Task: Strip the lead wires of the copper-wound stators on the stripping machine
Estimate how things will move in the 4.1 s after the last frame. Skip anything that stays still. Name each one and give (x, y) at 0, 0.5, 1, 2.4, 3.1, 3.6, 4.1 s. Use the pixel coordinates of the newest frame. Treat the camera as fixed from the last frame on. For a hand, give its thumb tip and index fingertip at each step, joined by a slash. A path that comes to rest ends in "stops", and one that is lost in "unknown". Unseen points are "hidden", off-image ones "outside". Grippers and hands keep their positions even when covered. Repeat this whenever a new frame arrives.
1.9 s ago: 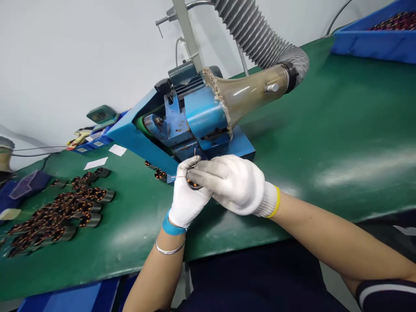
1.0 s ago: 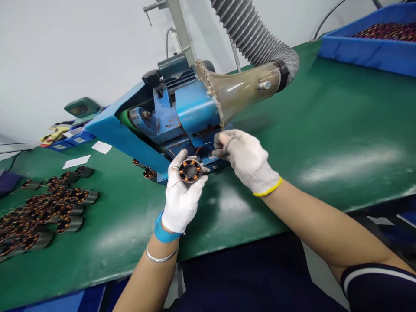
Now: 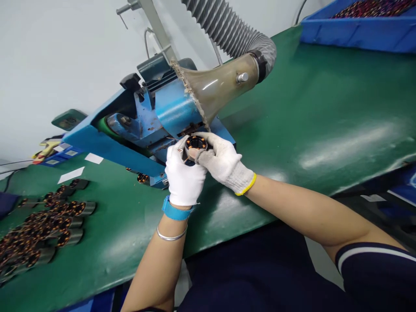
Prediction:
copper-wound stator: (196, 146) (177, 171) (181, 171) (197, 145) (193, 143) (199, 144) (143, 221)
left hand: (204, 155)/(188, 138) (197, 173)/(170, 154) (197, 171)/(175, 156) (196, 146)/(182, 137) (197, 142)/(182, 135) (205, 147)/(185, 137) (154, 216)/(134, 211)
right hand: (186, 152)/(189, 137) (174, 193)/(177, 161) (192, 153)/(196, 162) (182, 151)/(187, 138) (181, 149)/(187, 136) (183, 153)/(190, 137) (174, 206)/(173, 185)

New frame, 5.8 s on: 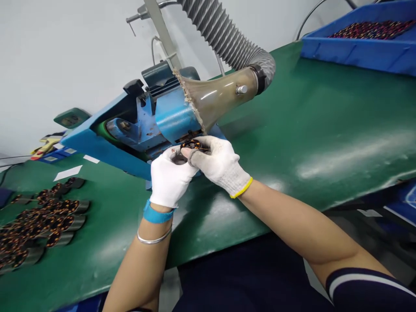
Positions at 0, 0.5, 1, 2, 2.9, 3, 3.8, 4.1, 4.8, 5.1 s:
copper-wound stator: (191, 148) (194, 148) (170, 180) (181, 181) (175, 181) (177, 181) (187, 174) (190, 158) (189, 149) (191, 149)
left hand: (198, 156)/(193, 149) (203, 162)/(193, 149) (189, 181)/(171, 166) (187, 187)/(179, 169) (181, 188)/(171, 170) (182, 188)/(172, 170) (201, 177)/(179, 164) (203, 163)/(184, 151) (199, 153)/(188, 144) (203, 153)/(188, 143)
right hand: (183, 151)/(185, 146) (182, 156)/(189, 145) (172, 203)/(169, 163) (189, 171)/(180, 169) (189, 164)/(189, 171) (188, 162)/(187, 160) (196, 146)/(198, 149) (179, 166)/(181, 152) (182, 152)/(182, 147) (182, 153)/(183, 146)

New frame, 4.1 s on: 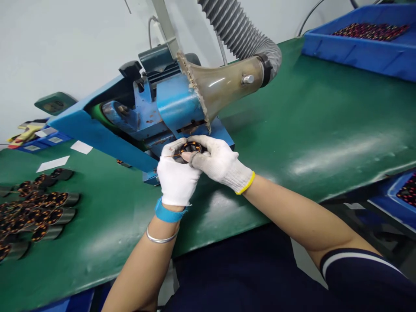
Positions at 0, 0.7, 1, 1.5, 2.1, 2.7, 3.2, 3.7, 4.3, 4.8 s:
copper-wound stator: (190, 150) (188, 140) (189, 141) (182, 171) (184, 169) (188, 171) (188, 143) (193, 141) (180, 186) (80, 194)
left hand: (206, 154)/(186, 141) (201, 144)/(191, 134) (206, 144)/(191, 133) (202, 168)/(175, 155) (195, 177)/(178, 153) (198, 173)/(176, 158) (201, 149)/(176, 138) (205, 146)/(180, 134) (186, 194)/(169, 180) (135, 186)/(106, 185)
right hand: (181, 156)/(183, 142) (185, 141)/(185, 137) (185, 142)/(185, 136) (173, 189)/(178, 153) (192, 163)/(183, 158) (204, 135)/(201, 136) (177, 156)/(184, 135) (184, 150)/(188, 132) (172, 207)/(173, 174) (172, 206)/(172, 186)

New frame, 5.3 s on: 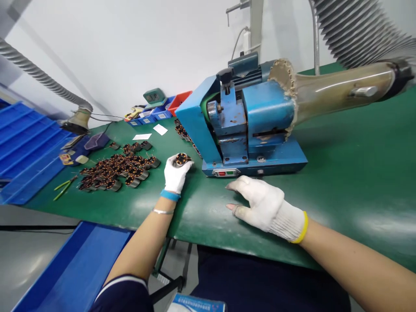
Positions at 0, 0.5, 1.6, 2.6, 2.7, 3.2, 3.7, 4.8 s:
copper-wound stator: (182, 160) (249, 159) (263, 154) (244, 168) (243, 169) (238, 168) (240, 168) (272, 144)
left hand: (194, 161)/(181, 154) (258, 172)/(237, 145) (277, 163)/(255, 141) (251, 177)/(248, 158) (249, 179)/(247, 160) (245, 176)/(240, 157) (258, 172)/(237, 155) (288, 148)/(268, 140)
right hand: (229, 203)/(227, 186) (248, 172)/(249, 154) (256, 163)/(263, 141) (254, 178)/(240, 171) (259, 173)/(247, 170) (263, 164)/(261, 172) (280, 143)/(281, 154) (270, 145)/(266, 135)

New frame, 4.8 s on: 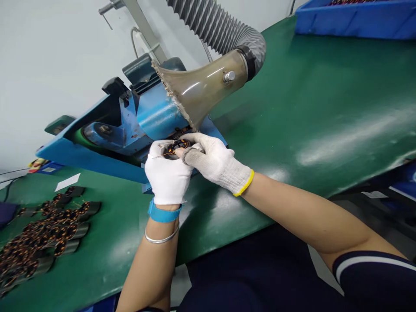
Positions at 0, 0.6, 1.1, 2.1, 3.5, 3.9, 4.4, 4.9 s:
copper-wound stator: (180, 148) (171, 175) (161, 180) (174, 182) (143, 220) hidden hidden hidden
left hand: (198, 146)/(180, 144) (192, 169)/(167, 163) (171, 186)/(158, 164) (187, 179)/(161, 172) (153, 217)/(131, 214) (142, 201)/(125, 194) (150, 177)/(141, 171) (150, 178)/(141, 174)
right hand: (175, 152)/(177, 140) (169, 190)/(169, 159) (171, 195)/(164, 171) (192, 140)/(190, 142) (165, 215)/(163, 189) (171, 216)/(168, 201) (174, 219)/(171, 205) (177, 219)/(173, 205)

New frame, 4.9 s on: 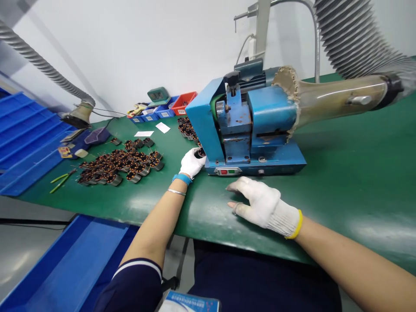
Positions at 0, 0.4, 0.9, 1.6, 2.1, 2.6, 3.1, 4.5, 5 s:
stator with dark red windings: (200, 154) (199, 175) (268, 147) (278, 148) (244, 166) (249, 179) (245, 179) (243, 178) (240, 171)
left hand: (208, 158)/(202, 151) (213, 176)/(197, 164) (278, 156)/(263, 144) (288, 161)/(268, 142) (257, 177)/(248, 156) (250, 194)/(256, 172) (241, 193)/(251, 176) (243, 184)/(247, 167) (252, 180)/(242, 160)
right hand: (231, 201)/(228, 188) (229, 200)/(229, 173) (260, 153)/(265, 140) (265, 154)/(274, 140) (240, 193)/(247, 154) (258, 184)/(252, 180) (257, 188)/(239, 164) (278, 150)/(276, 162) (279, 151)/(278, 157)

